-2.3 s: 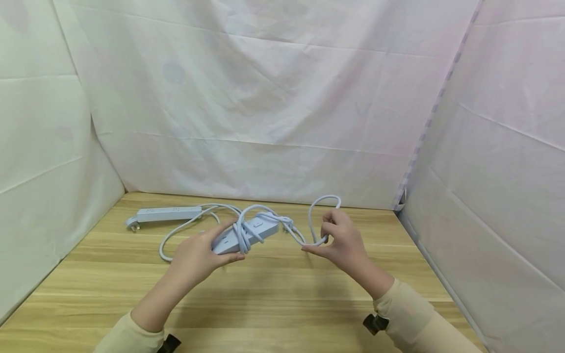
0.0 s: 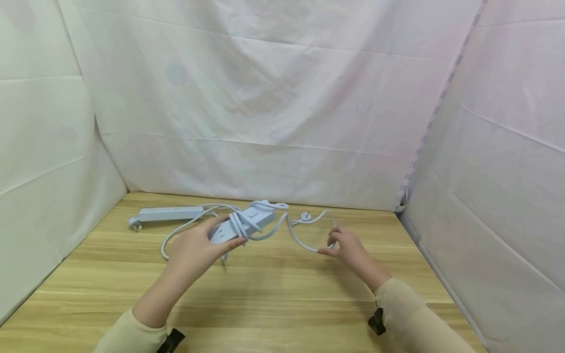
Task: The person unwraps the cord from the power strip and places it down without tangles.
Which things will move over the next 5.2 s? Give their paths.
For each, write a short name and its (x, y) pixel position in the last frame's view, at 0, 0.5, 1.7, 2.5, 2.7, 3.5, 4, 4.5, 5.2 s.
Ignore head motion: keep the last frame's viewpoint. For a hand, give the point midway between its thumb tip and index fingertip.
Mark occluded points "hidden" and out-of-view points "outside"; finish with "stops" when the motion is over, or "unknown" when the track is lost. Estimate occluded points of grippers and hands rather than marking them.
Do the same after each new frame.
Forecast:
white power strip with cord: (241, 225) (245, 226) (254, 222) (268, 246) (272, 253) (263, 250) (254, 245) (254, 247) (266, 271)
left hand: (236, 228) (240, 228) (248, 227) (260, 260) (260, 268) (255, 262) (247, 254) (246, 260) (255, 284)
right hand: (325, 253) (312, 261) (266, 248) unknown

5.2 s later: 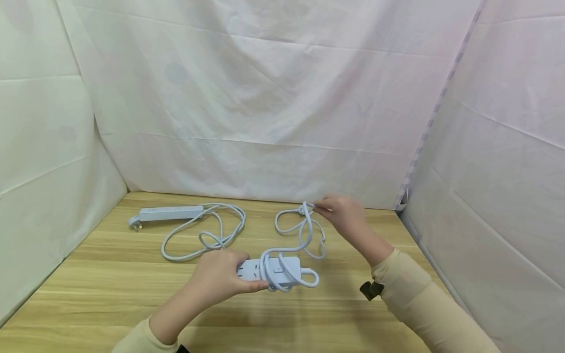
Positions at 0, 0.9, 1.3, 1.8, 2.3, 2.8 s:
white power strip with cord: (266, 271) (257, 254) (252, 243) (242, 228) (234, 221) (234, 221)
left hand: (254, 283) (249, 267) (243, 252) (237, 233) (231, 217) (230, 218)
right hand: (314, 210) (321, 205) (328, 215) (329, 227) (331, 237) (322, 246)

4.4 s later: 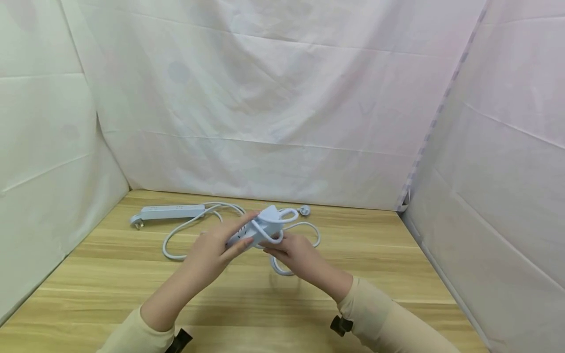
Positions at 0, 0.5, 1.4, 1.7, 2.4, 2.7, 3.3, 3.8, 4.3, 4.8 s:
white power strip with cord: hidden (262, 249) (267, 260) (262, 253) (250, 246) (245, 246) stops

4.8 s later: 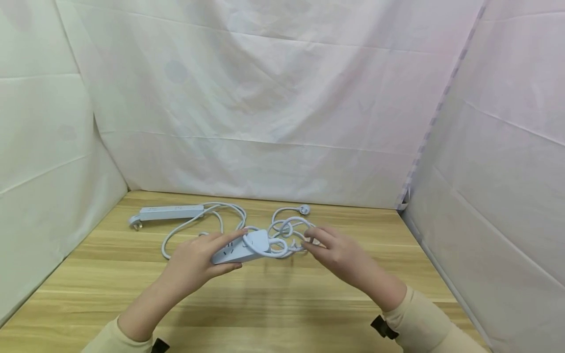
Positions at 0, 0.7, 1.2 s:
right hand: (306, 248) (345, 233) (362, 235)

